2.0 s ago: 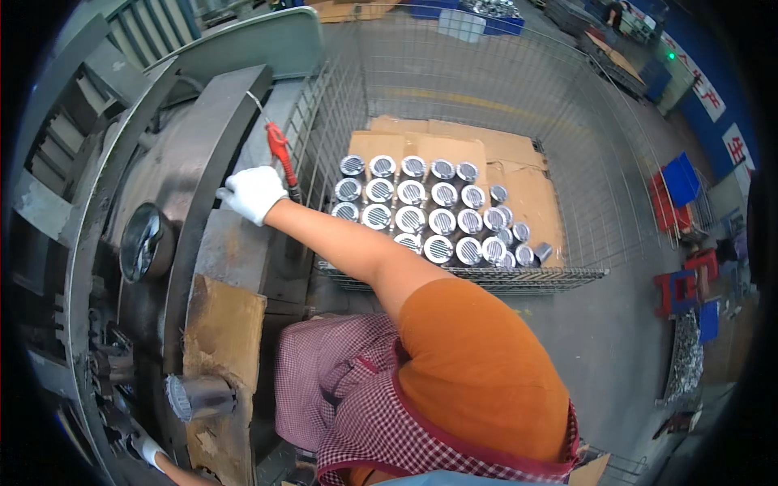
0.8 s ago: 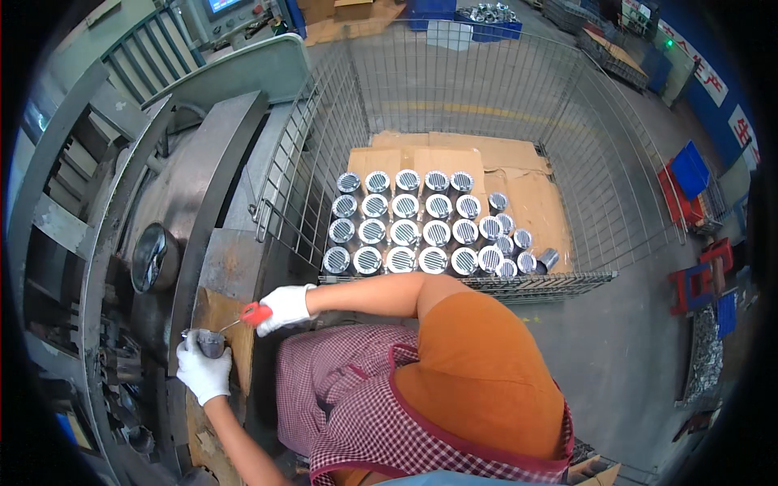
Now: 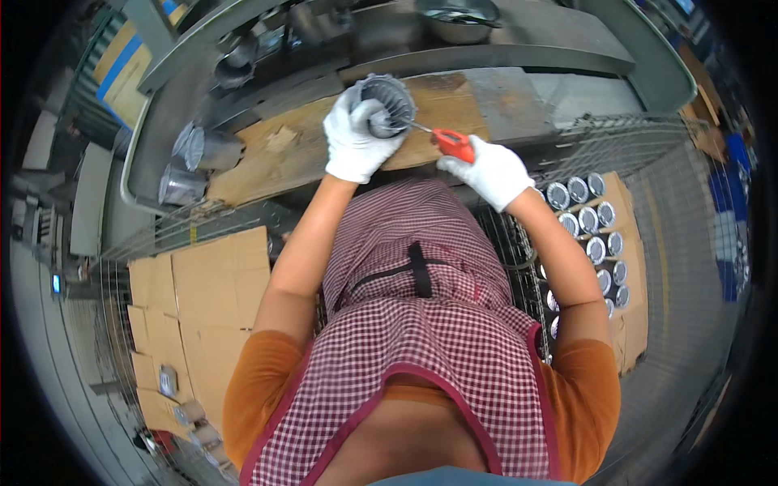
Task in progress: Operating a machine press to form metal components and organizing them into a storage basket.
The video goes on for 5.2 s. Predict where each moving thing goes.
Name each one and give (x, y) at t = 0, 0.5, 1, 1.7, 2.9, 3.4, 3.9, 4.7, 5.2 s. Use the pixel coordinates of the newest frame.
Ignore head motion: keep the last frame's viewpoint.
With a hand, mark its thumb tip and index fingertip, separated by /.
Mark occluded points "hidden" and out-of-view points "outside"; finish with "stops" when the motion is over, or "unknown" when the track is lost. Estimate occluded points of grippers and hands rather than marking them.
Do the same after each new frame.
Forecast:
red air blow gun: (453, 145) (451, 121) (622, 111) (614, 114) stops
finned metal cup housing: (384, 106) (360, 108) (339, 121) (339, 121) (339, 121) (362, 131) (426, 174) (608, 268) (638, 226)
thin dark-handled brush: (474, 19) (474, 19) (474, 19) (474, 19) outside (463, 19) stops
left hand: (403, 127)/(379, 103) (389, 131)/(348, 108) (308, 129)/(279, 111) (297, 133)/(286, 129) (291, 130)/(278, 124) (374, 165)/(353, 148) (418, 214)/(402, 186) (531, 171)/(532, 127) (568, 124)/(563, 102)
right hand: (442, 163)/(468, 152) (440, 139)/(460, 128) (607, 103)/(629, 110) (539, 62)/(556, 57) outside (495, 45)/(515, 24) (495, 156)/(475, 144) (619, 272)/(620, 277) (634, 225)/(656, 233)

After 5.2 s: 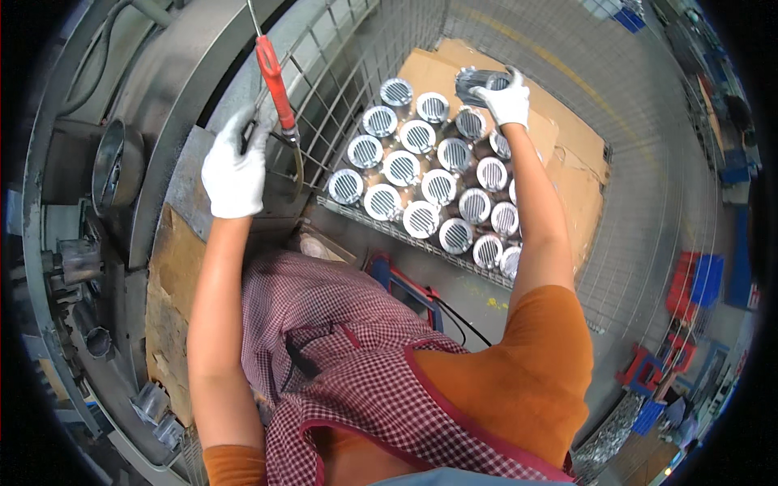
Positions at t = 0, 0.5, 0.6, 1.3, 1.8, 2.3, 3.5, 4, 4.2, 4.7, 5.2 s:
finned metal cup housing: (483, 86) (417, 60) (414, 66) hidden hidden hidden hidden hidden hidden (408, 70) (408, 70)
left hand: (269, 127)/(247, 109) (266, 149)/(251, 133) (266, 152)/(251, 134) (284, 120)/(281, 104) (135, 320)/(127, 314) (136, 373)/(142, 375) (150, 317)/(146, 316) (156, 309)/(147, 309) (160, 312)/(163, 314) (166, 325)/(162, 326) (160, 319)/(149, 316)
right hand: (476, 91)/(511, 71) (406, 70)/(425, 51) (403, 76)/(420, 60) (349, 84)/(363, 57) (245, 73)/(267, 64) (245, 59)/(259, 44) (261, 34)/(258, 29) (260, 38)/(258, 28) (275, 18)/(280, 5) (220, 104)/(236, 85) (204, 112)/(225, 110)

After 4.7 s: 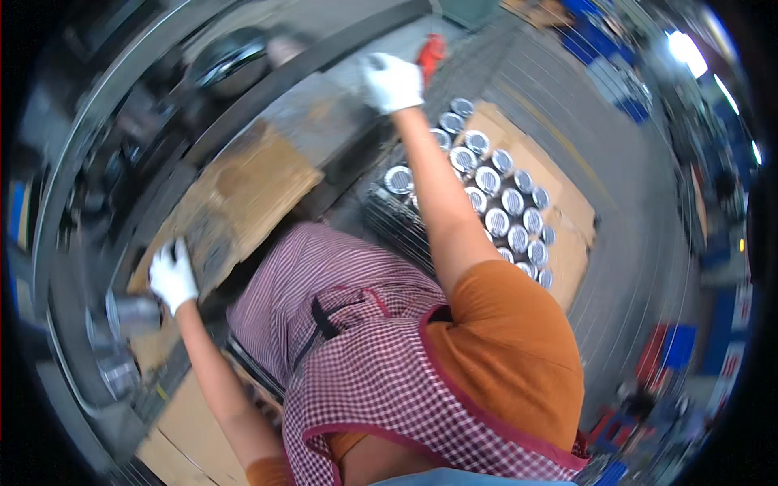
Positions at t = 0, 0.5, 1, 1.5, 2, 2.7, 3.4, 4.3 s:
left hand: (179, 242)/(169, 244) (171, 237)/(156, 232) (169, 236)/(153, 229) (163, 235)/(146, 228) (160, 237)/(140, 232) (180, 245)/(164, 237) (171, 244)/(151, 236) (170, 247)/(144, 238)
right hand: (361, 62)/(370, 58) (350, 60)/(357, 69) (349, 61)/(357, 72) (348, 62)/(357, 72) (346, 62)/(356, 72) (362, 64)/(370, 76) (358, 63)/(367, 76) (356, 67)/(364, 71)

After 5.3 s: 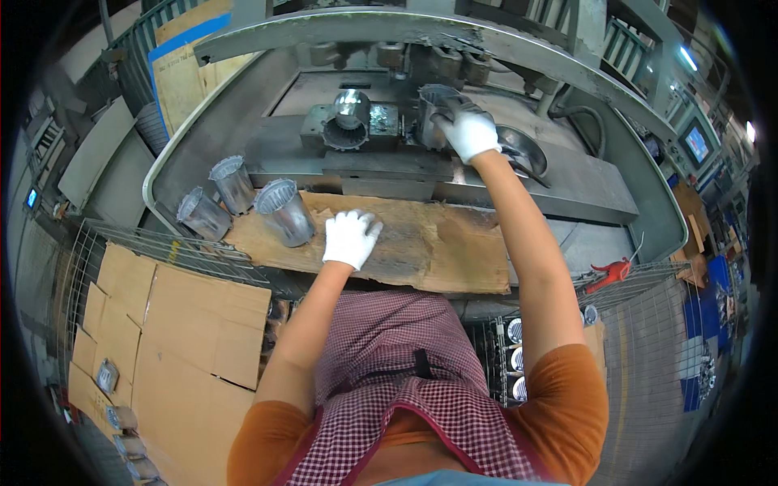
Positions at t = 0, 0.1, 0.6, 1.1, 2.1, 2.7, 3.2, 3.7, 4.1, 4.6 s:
red air blow gun: (611, 275) (611, 275) (611, 275) (611, 275) (611, 275) (611, 275) (611, 275) (568, 277) (498, 290) (488, 286)
finned metal cup housing: (438, 117) (441, 116) (420, 203) (413, 227) (413, 227) (413, 227) (413, 227) (463, 233) (470, 240) (462, 247)
finned metal cup housing: (348, 123) (348, 123) (317, 120) (382, 122) (394, 119) stops
finned metal cup housing: (286, 213) (286, 213) (286, 213) (286, 213) (292, 218) (309, 115) (302, 129) stops
left hand: (379, 226)/(369, 218) (380, 227)/(371, 218) (352, 127)/(331, 131) (380, 134)/(365, 128) (301, 188)/(290, 194) (323, 121)/(312, 117) (339, 140)/(310, 133) (468, 252)/(460, 202) (474, 260)/(480, 227) (461, 268)/(465, 234)
right hand: (441, 116)/(449, 111) (433, 110)/(444, 105) (414, 202)/(424, 198) (409, 177)/(422, 172) (411, 143)/(428, 145) (578, 238)/(583, 241) (597, 240)/(612, 238) (550, 279)/(558, 269) (480, 298)/(485, 300) (465, 305)/(477, 295)

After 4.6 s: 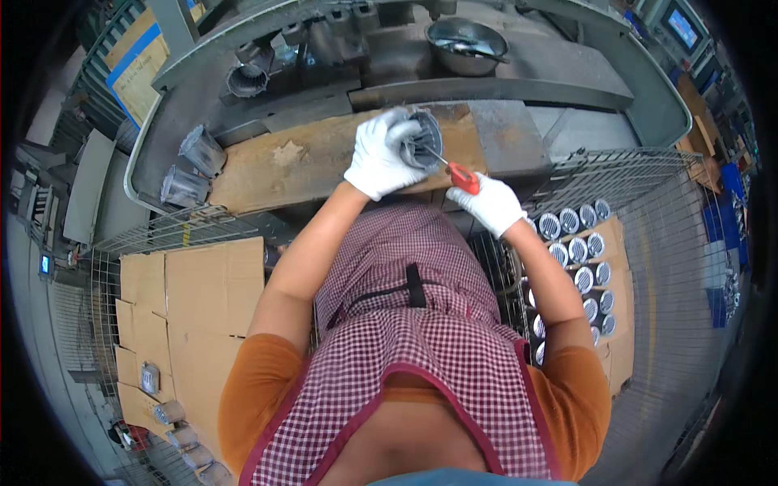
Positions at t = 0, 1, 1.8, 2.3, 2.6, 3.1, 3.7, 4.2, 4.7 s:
red air blow gun: (463, 179) (540, 120) (610, 152) stops
finned metal cup housing: (417, 140) (359, 137) (357, 141) (357, 141) (357, 141) (357, 141) (357, 141) (368, 136) (475, 193)
thin dark-handled brush: (484, 55) (484, 55) (484, 55) (484, 55) (484, 55) (416, 25) outside (473, 54) hidden
left hand: (430, 165)/(418, 125) (372, 145)/(335, 115) (310, 143)/(293, 125) (303, 146)/(292, 140) (317, 147)/(309, 141) (319, 147)/(310, 143) (316, 144)/(307, 139) (381, 171)/(351, 156) (463, 220)/(458, 196)
right hand: (444, 204)/(459, 193) (520, 128)/(530, 130) (563, 129)/(567, 129) (554, 116)/(556, 125) (541, 91)/(553, 93) (432, 33)/(436, 29) outside (498, 67)/(518, 53) (540, 180)/(499, 166)

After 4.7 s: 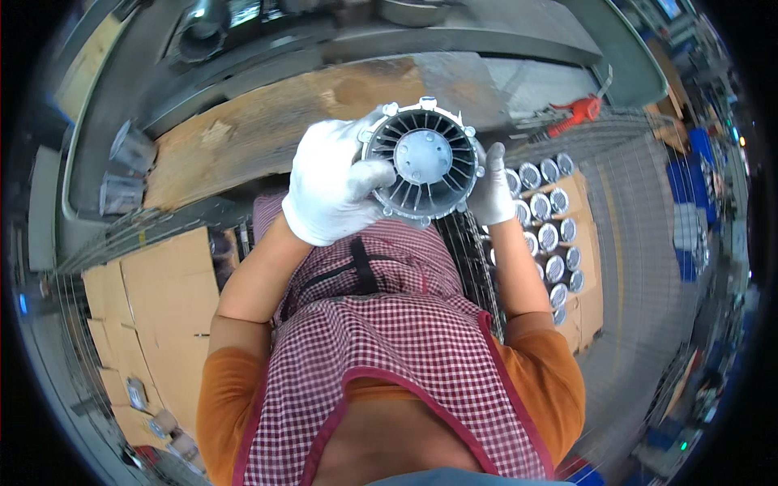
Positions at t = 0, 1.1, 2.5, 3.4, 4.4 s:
finned metal cup housing: (421, 162) (580, 195) hidden hidden hidden
finned metal cup housing: (134, 148) (134, 148) (125, 154) (166, 158) (166, 158)
left hand: (407, 197)/(397, 172) (528, 120)/(506, 106) (151, 117)/(146, 105) (269, 90)/(252, 76) (283, 102)/(269, 90)
right hand: (499, 141)/(450, 125) (569, 188)/(590, 193) (527, 69)/(535, 79) (540, 61)/(541, 53) (548, 61)/(547, 65)

